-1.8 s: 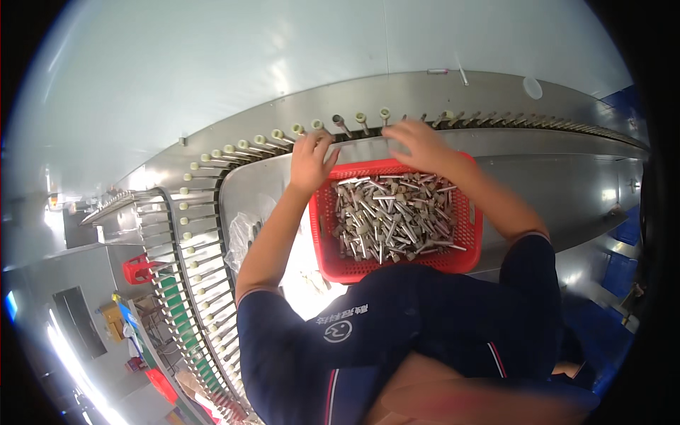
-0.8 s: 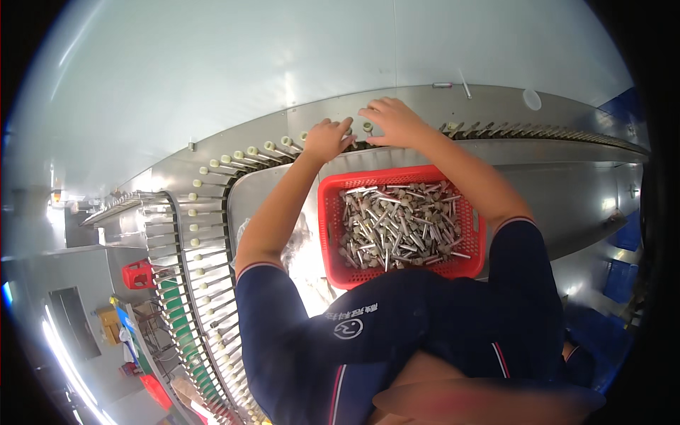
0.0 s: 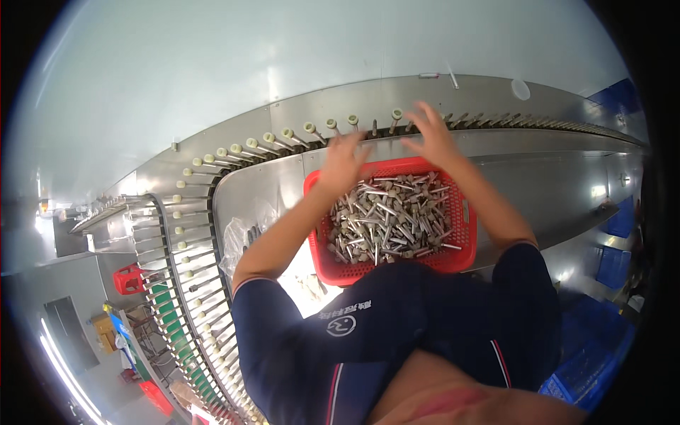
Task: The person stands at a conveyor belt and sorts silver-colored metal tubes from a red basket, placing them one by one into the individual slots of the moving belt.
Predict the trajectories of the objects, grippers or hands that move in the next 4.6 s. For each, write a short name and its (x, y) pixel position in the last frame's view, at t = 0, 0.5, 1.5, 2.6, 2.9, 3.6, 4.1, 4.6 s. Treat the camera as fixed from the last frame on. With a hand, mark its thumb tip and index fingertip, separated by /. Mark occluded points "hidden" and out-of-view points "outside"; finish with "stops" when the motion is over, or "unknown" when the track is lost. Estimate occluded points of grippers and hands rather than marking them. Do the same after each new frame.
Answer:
left hand: (372, 171)/(372, 145) (385, 163)/(377, 136) (360, 220)/(376, 189) (324, 170)/(319, 154) (339, 132)/(334, 114) (359, 189)/(366, 163) (370, 121)/(363, 113) (360, 197)/(357, 176)
right hand: (405, 142)/(407, 120) (420, 153)/(417, 148) (416, 196)/(407, 169) (373, 176)/(364, 155) (350, 126)/(350, 115) (419, 198)/(417, 175) (378, 124)/(381, 111) (405, 191)/(399, 172)

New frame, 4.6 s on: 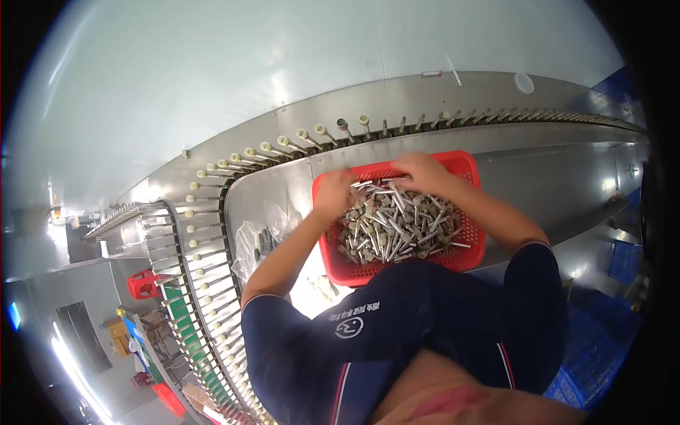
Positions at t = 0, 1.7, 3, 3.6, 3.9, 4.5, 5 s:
silver tubes with beige caps: hidden hidden hidden hidden (427, 137) (399, 82) hidden
silver tubes with beige caps: hidden hidden hidden hidden (399, 169) (358, 98) hidden
left hand: (356, 191)/(352, 170) (361, 110)/(349, 105) (367, 181)/(361, 164) (386, 107)/(374, 101) (391, 176)/(393, 161) (370, 105)/(358, 98) (338, 159)/(327, 133)
right hand: (399, 182)/(392, 164) (388, 115)/(396, 108) (395, 100)/(401, 97) (410, 192)/(411, 182) (414, 141)/(416, 135) (391, 89)/(402, 86) (389, 147)/(397, 139)

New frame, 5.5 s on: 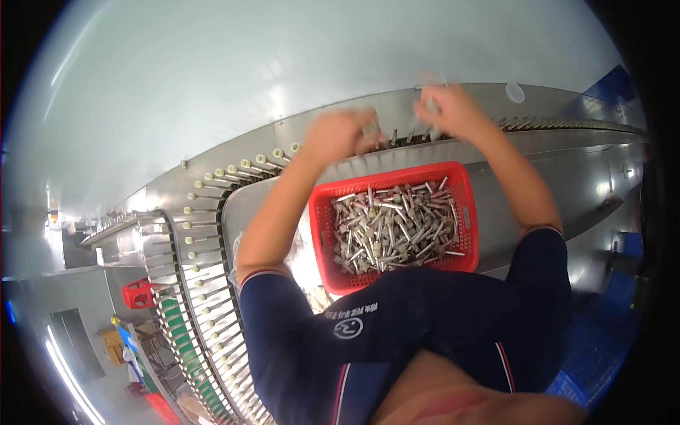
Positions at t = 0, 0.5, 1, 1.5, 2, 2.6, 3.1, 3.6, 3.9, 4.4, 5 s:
left hand: (382, 144)/(371, 132) (339, 143)/(330, 131) (365, 179)/(362, 158) (320, 144)/(312, 136) (352, 221)/(349, 206) (355, 131)/(344, 126) (344, 192)/(332, 162) (339, 135)/(330, 131) (359, 190)/(354, 177) (351, 142)/(346, 130) (341, 192)/(334, 168)
right hand: (416, 117)/(425, 116) (379, 140)/(380, 126) (409, 181)/(406, 157) (345, 139)/(341, 121) (378, 126)/(384, 117) (390, 109)/(396, 113) (393, 173)/(394, 160) (358, 108)/(367, 104) (420, 193)/(419, 180) (390, 109)/(397, 114) (397, 183)/(398, 174)

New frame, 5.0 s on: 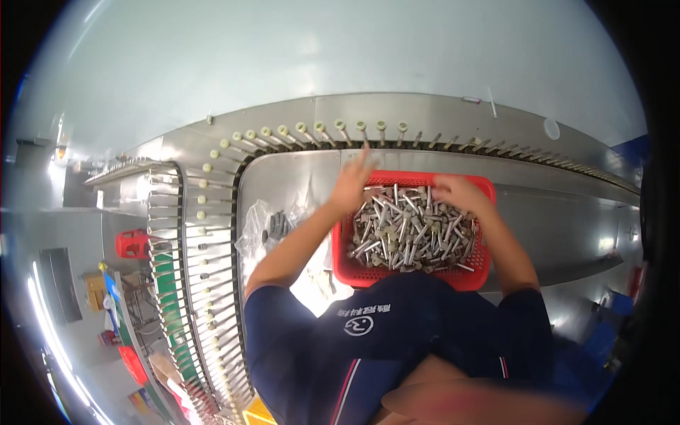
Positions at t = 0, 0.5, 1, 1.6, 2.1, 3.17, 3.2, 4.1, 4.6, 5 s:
left hand: (377, 187)/(378, 160) (396, 134)/(385, 119) (358, 144)/(360, 117) (375, 195)/(384, 161) (358, 109)/(353, 99) (373, 120)/(366, 107) (371, 112)/(362, 102) (384, 131)/(379, 122) (423, 155)/(417, 156) (413, 236)/(415, 222)
right hand: (434, 190)/(436, 181) (450, 121)/(456, 118) (383, 139)/(381, 113) (438, 204)/(438, 166) (365, 127)/(368, 116) (387, 123)/(395, 120) (392, 118)/(401, 114) (400, 141)/(401, 127) (434, 138)/(439, 128) (472, 237)/(466, 207)

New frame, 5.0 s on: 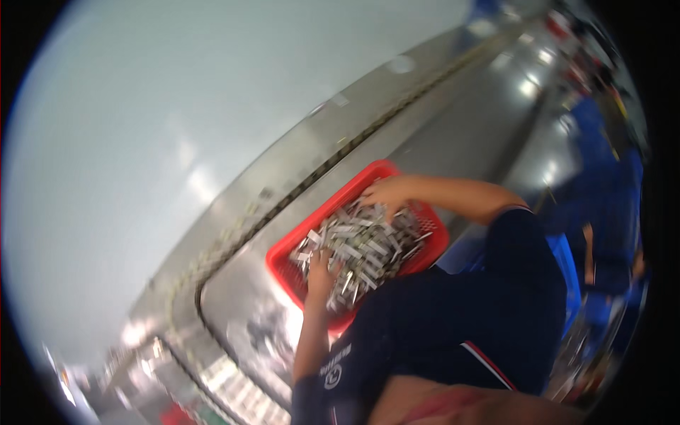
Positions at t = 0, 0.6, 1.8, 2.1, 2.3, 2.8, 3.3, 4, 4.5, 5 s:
silver tubes with beige caps: hidden hidden hidden hidden hidden hidden hidden (341, 172) (371, 110) hidden
left hand: (339, 260)/(330, 249) (271, 195)/(264, 198) (329, 192)/(314, 168) (312, 157)/(302, 162) (344, 225)/(331, 207) (308, 173)/(298, 165) (279, 198)/(268, 182) (346, 277)/(341, 265) (301, 145)/(290, 145) (330, 197)/(328, 182)
right hand: (380, 222)/(356, 204) (295, 183)/(295, 173) (358, 158)/(351, 130) (348, 118)/(350, 118) (363, 195)/(350, 177) (325, 138)/(332, 126) (299, 183)/(292, 167) (343, 179)/(341, 172) (361, 117)/(360, 107) (393, 218)/(380, 206)

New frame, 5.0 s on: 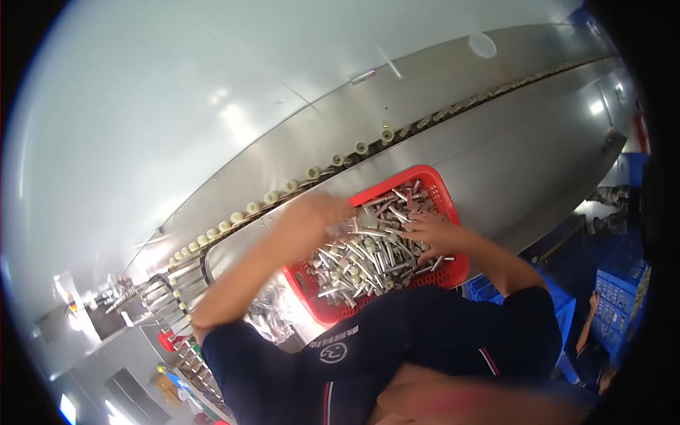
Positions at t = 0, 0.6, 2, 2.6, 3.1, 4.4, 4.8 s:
silver tubes with beige caps: hidden hidden hidden (438, 124) (359, 150) hidden hidden
silver tubes with beige caps: hidden hidden hidden (336, 253) (335, 161) hidden hidden
silver tubes with beige caps: hidden hidden hidden hidden hidden (394, 211) (325, 176)
left hand: (347, 224)/(348, 205) (388, 138)/(375, 122) (377, 233)/(378, 210) (345, 263)/(336, 248) (345, 172)/(329, 155) (375, 272)/(362, 250) (294, 197)/(285, 188)
right hand: (415, 248)/(405, 229) (414, 98)/(429, 88) (408, 189)/(408, 164) (414, 163)/(424, 141) (359, 159)/(360, 141) (389, 228)/(387, 209) (330, 182)/(326, 166)

